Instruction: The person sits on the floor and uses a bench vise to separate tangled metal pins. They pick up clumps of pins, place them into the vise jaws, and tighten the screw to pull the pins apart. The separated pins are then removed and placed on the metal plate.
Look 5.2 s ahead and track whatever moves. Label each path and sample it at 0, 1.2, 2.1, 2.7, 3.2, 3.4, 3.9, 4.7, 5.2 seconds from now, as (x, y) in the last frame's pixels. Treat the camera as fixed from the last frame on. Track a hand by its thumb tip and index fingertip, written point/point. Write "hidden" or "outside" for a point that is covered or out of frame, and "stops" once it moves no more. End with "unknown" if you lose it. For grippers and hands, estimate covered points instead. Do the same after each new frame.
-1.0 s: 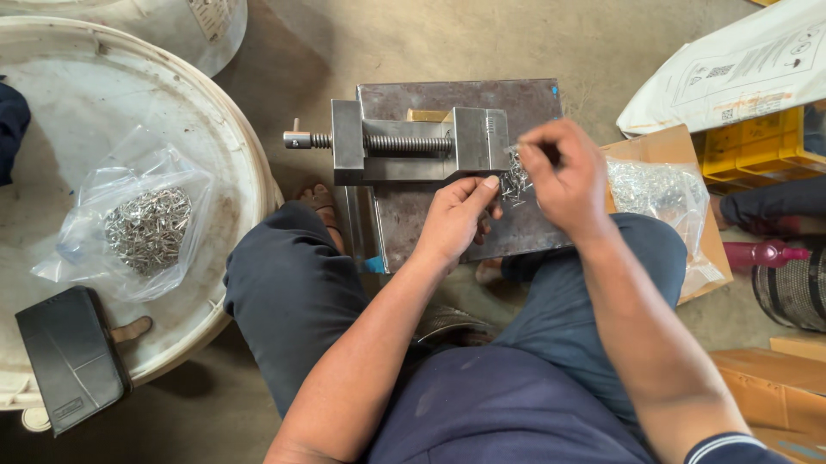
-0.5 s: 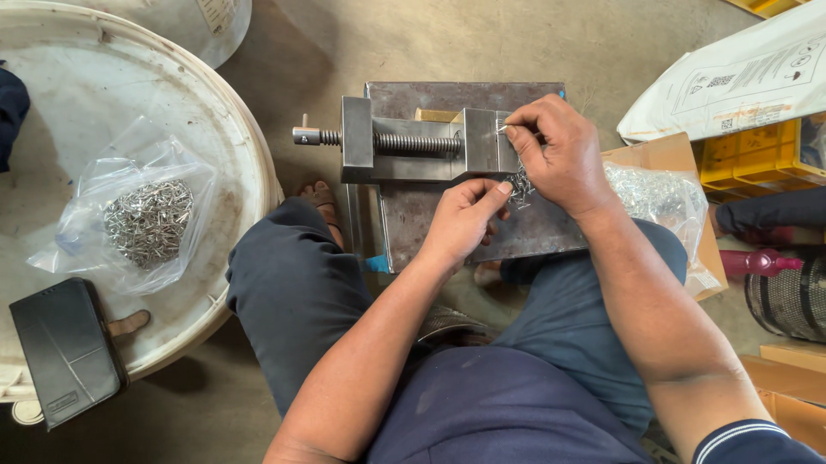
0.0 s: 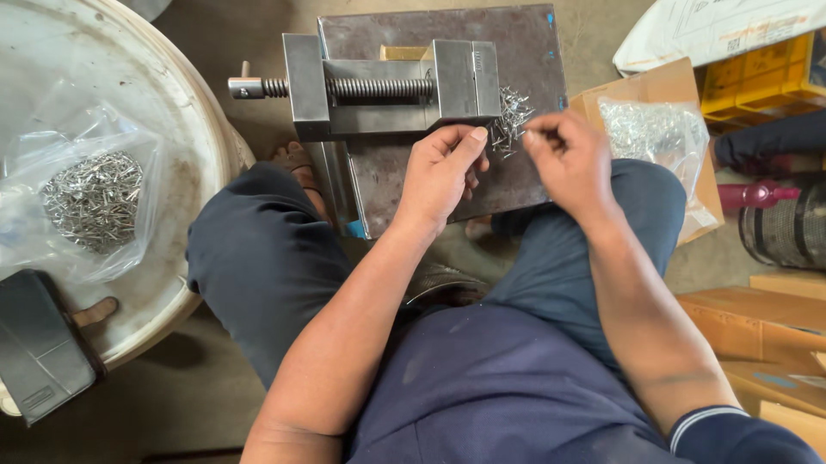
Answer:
steel vise screw with handle: (246, 88) (246, 88) (246, 88) (246, 88) (246, 88) (246, 88) (246, 88) (246, 88) (279, 87)
small metal pin: hidden hidden hidden hidden (495, 147) (492, 144) (482, 78) hidden hidden
left hand: (478, 132)/(486, 146) (481, 138)/(491, 155) (481, 137)/(489, 150) (484, 137)/(491, 149) (485, 146)/(493, 158) (479, 138)/(485, 157) (484, 135)/(490, 152) (490, 142)/(489, 157) (255, 63)/(249, 42)
right hand: (527, 132)/(530, 123) (504, 132)/(507, 125) (513, 95)/(516, 80) (502, 155)/(508, 153) (510, 145)/(508, 158) (498, 148)/(498, 142) (492, 75)/(499, 70) (492, 76)/(497, 75) (549, 140)/(548, 137)

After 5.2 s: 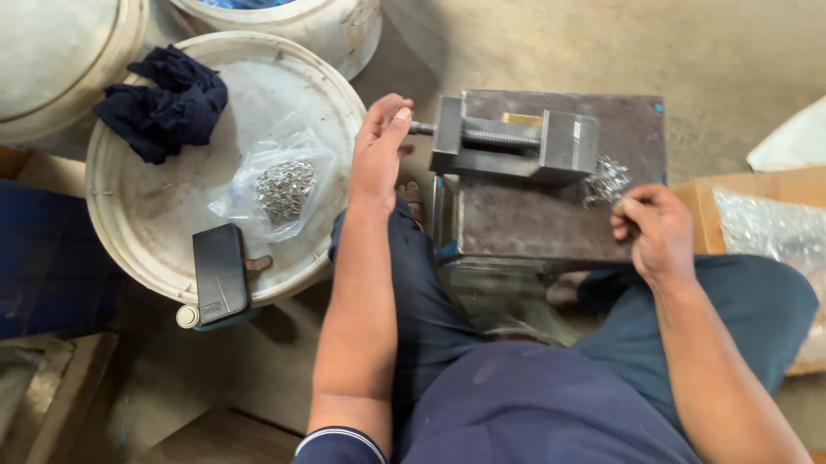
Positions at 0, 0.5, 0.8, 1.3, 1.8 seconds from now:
steel vise screw with handle: (410, 128) (395, 119) (392, 118) (385, 123) (402, 108)
small metal pin: hidden (613, 210) (603, 217) (598, 224) (597, 218)
right hand: (630, 201)/(629, 199) (626, 204)/(625, 203) (617, 212)/(614, 211) (611, 216)/(609, 217) (609, 212)/(606, 211)

